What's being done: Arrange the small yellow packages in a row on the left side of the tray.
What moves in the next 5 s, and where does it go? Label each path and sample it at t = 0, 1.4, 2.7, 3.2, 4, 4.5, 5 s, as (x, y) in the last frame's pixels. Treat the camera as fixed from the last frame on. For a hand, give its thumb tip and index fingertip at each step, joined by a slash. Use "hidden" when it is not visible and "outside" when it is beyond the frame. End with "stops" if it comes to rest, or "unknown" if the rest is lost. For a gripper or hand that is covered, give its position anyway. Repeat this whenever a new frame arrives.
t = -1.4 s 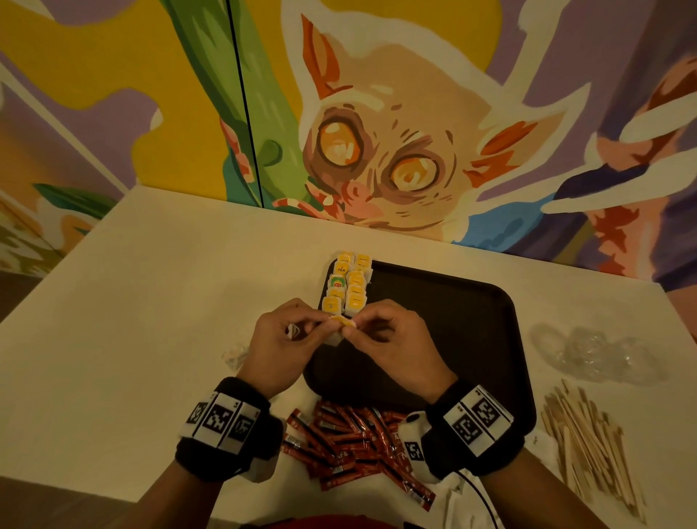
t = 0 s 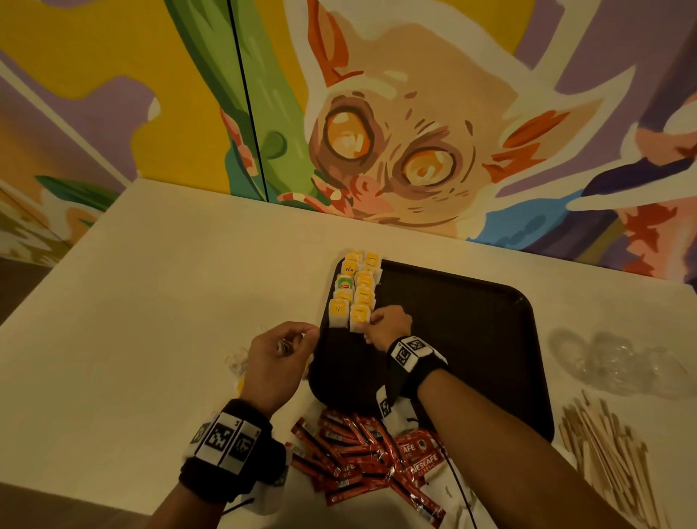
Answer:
yellow-tagged tea bag: hidden (312, 352) (333, 361) (335, 367) (343, 361) (364, 361) (350, 329)
left hand: (315, 330)/(319, 331) (344, 387)/(331, 304) (336, 360)/(337, 350) (336, 367)/(334, 362) (347, 355)/(350, 351) (357, 356)/(361, 345) (342, 319)/(344, 313)
right hand: (360, 327)/(364, 326) (309, 356)/(304, 338) (346, 360)/(338, 346) (352, 372)/(353, 365) (370, 358)/(364, 359) (368, 332)/(361, 329) (368, 328)/(352, 325)

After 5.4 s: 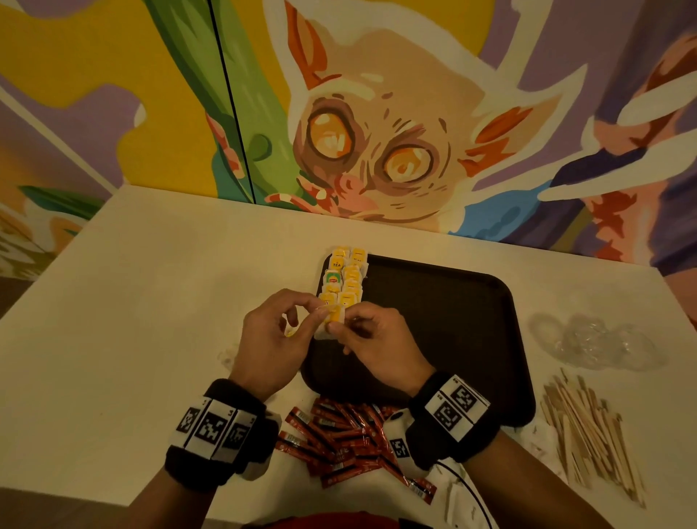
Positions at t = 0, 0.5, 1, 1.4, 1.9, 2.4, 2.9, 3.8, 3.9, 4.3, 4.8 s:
yellow-tagged tea bag: hidden hidden (292, 349) (291, 350) (285, 360) (275, 354) (265, 352) (292, 341) (295, 342) (309, 346) (308, 346)
bunch of yellow-tagged tea bags: (229, 357) (229, 357) (229, 357) (231, 361) (232, 365) (221, 367) (225, 365) (234, 355) (234, 354) (241, 369) (240, 375)
yellow-tagged tea bag: hidden hidden hidden hidden hidden (265, 335) (271, 345) (283, 367) stops
left hand: (324, 310)/(323, 311) (294, 348)/(295, 350) (253, 376)/(247, 358) (249, 443)/(240, 376) (249, 392)/(251, 379) (224, 348)/(239, 346) (252, 321)/(280, 337) (258, 323)/(262, 315) (263, 321)/(268, 314) (306, 344)/(311, 342) (301, 343)/(310, 332)
right hand: (333, 325)/(332, 325) (333, 321)/(335, 320) (329, 318)/(335, 312) (288, 360)/(289, 339) (280, 366)/(286, 372) (272, 351)/(273, 356) (263, 350)/(258, 344) (298, 342)/(294, 326) (302, 344)/(299, 330) (311, 351)/(315, 348) (321, 359)/(320, 338)

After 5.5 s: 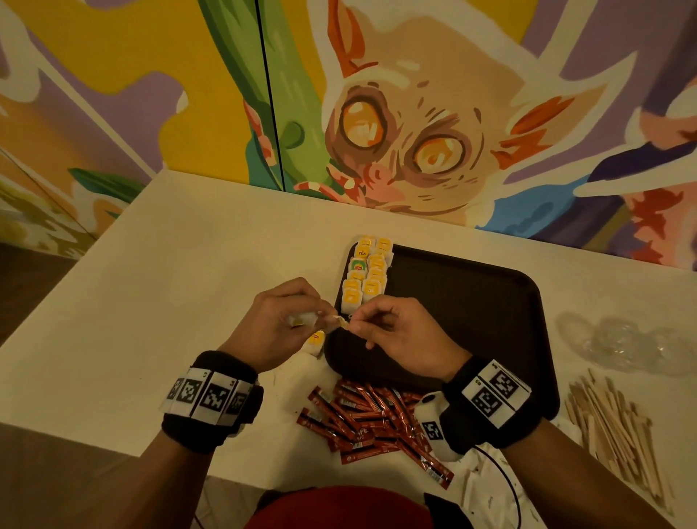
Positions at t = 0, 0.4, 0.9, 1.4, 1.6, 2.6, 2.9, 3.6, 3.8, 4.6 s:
yellow-tagged tea bag: (338, 323) (358, 343) (368, 327) (367, 319) (370, 317) (374, 306) (391, 313) (374, 279) (371, 287) (372, 301)
bunch of yellow-tagged tea bags: (304, 320) (322, 323) (334, 320) (335, 316) (338, 315) (340, 304) (346, 306) (331, 285) (328, 289) (317, 310)
left hand: (335, 321)/(339, 313) (354, 333)/(357, 315) (363, 324)/(367, 319) (360, 314)/(365, 312) (363, 313)/(370, 309) (368, 299)/(370, 292) (381, 304)/(389, 295) (366, 271)/(364, 265) (358, 276)/(358, 274) (328, 308)/(334, 298)
right hand: (353, 326)/(348, 324) (364, 317)/(359, 317) (376, 314)/(374, 303) (384, 314)/(375, 292) (387, 317)/(378, 314) (397, 284)/(395, 276) (395, 272)/(394, 267) (380, 286)/(368, 279) (374, 287)/(371, 291) (371, 306)/(375, 303)

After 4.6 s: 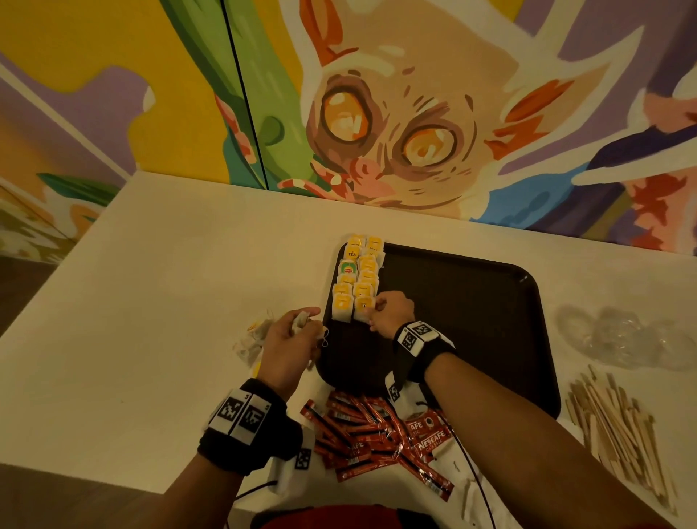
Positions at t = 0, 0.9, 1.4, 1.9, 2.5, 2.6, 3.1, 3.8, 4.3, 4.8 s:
bunch of yellow-tagged tea bags: (304, 324) (309, 316) (307, 318) (316, 324) (322, 327) (323, 329) (320, 329) (310, 324) (295, 327) (293, 334)
yellow-tagged tea bag: hidden (327, 317) (340, 325) (349, 344) (350, 340) (352, 340) (362, 341) (348, 327) (342, 321) (338, 318)
left hand: (316, 321)/(322, 310) (326, 323)/(334, 303) (314, 330)/(328, 311) (348, 327)/(355, 320) (348, 331)/(348, 324) (349, 332)/(349, 324) (355, 329)/(360, 318) (339, 314)/(338, 306) (315, 319)/(319, 319) (288, 315)/(302, 319)
right hand: (363, 310)/(367, 307) (334, 322)/(331, 318) (353, 323)/(351, 320) (357, 337)/(352, 330) (366, 331)/(365, 327) (366, 328)/(364, 325) (366, 309)/(361, 312) (342, 323)/(343, 326) (343, 324)/(345, 324) (330, 322)/(341, 317)

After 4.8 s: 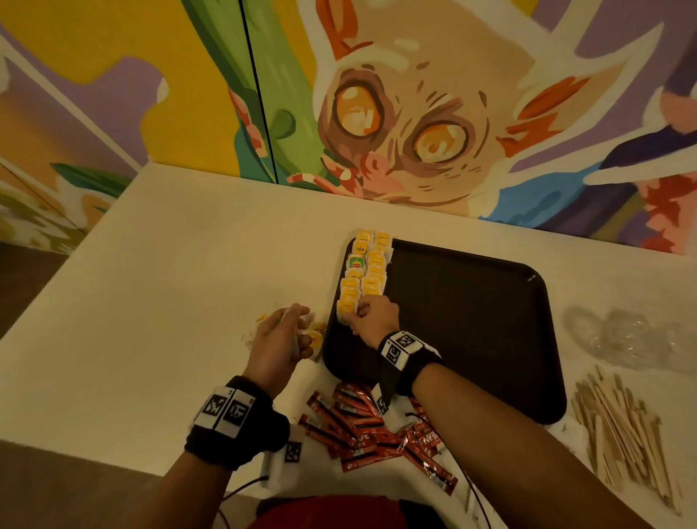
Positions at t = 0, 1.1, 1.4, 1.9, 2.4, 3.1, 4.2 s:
bunch of yellow-tagged tea bags: (302, 325) (308, 326) (307, 325) (316, 318) (317, 322) (317, 315) (329, 324)
yellow-tagged tea bag: hidden (320, 334) (330, 330) (354, 332) (354, 323) (351, 319) (368, 321)
left hand: (298, 306)/(311, 311) (322, 317)/(318, 315) (311, 310)/(312, 311) (346, 322)/(345, 322) (343, 309)/(351, 319) (353, 295)/(361, 305) (363, 320)/(367, 309)
right hand: (338, 315)/(349, 311) (324, 331)/(333, 324) (336, 322)/(340, 324) (356, 304)/(362, 303) (370, 296)/(379, 293) (365, 313)/(363, 306) (389, 289)/(383, 283)

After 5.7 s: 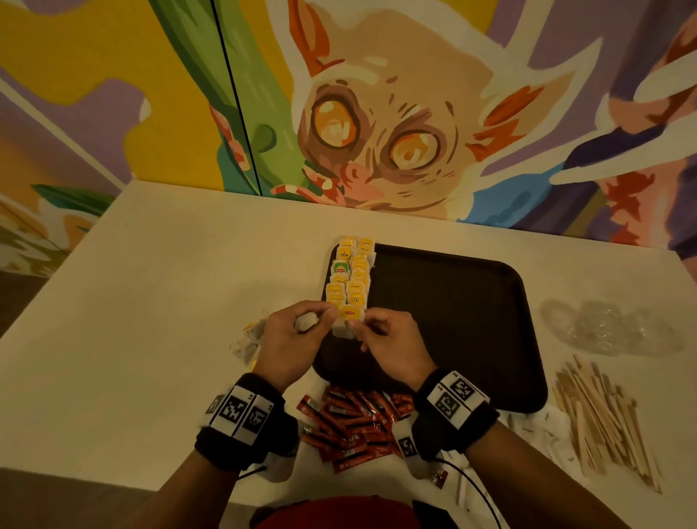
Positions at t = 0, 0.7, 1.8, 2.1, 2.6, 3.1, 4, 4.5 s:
bunch of yellow-tagged tea bags: (306, 321) (296, 321) (310, 320) (304, 319) (294, 316) (284, 314) (305, 322) (313, 334)
yellow-tagged tea bag: hidden hidden (316, 322) (321, 336) (326, 330) (327, 331) (335, 326) (345, 337)
left hand: (332, 309)/(335, 306) (314, 312)/(320, 312) (311, 297)/(333, 303) (319, 305)/(338, 312) (311, 303)/(329, 311) (290, 302)/(306, 308) (331, 319)/(332, 314) (346, 333)/(351, 332)
right hand: (351, 320)/(347, 321) (359, 319)/(359, 322) (322, 323)/(323, 310) (321, 332)/(328, 325) (317, 336)/(332, 331) (335, 336)/(340, 331) (348, 330)/(344, 329) (355, 306)/(350, 305)

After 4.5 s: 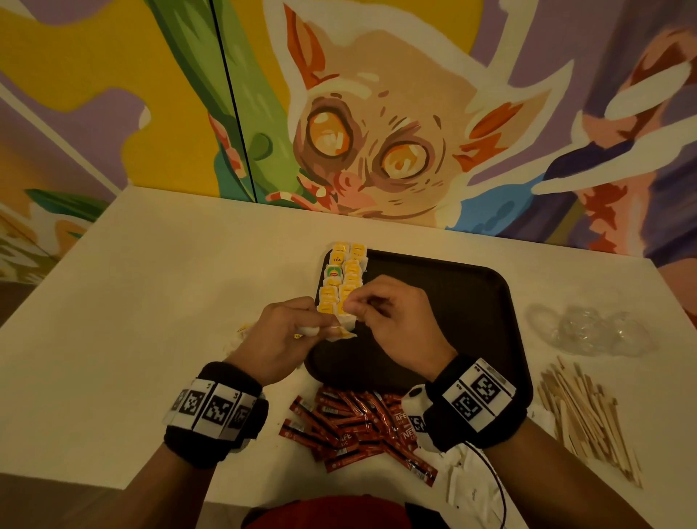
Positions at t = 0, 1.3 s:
bunch of yellow-tagged tea bags: (307, 330) (280, 312)
yellow-tagged tea bag: (339, 333) (329, 318)
left hand: (339, 329)/(344, 329) (301, 298)/(305, 298)
right hand: (348, 303)/(343, 302) (333, 321)/(334, 323)

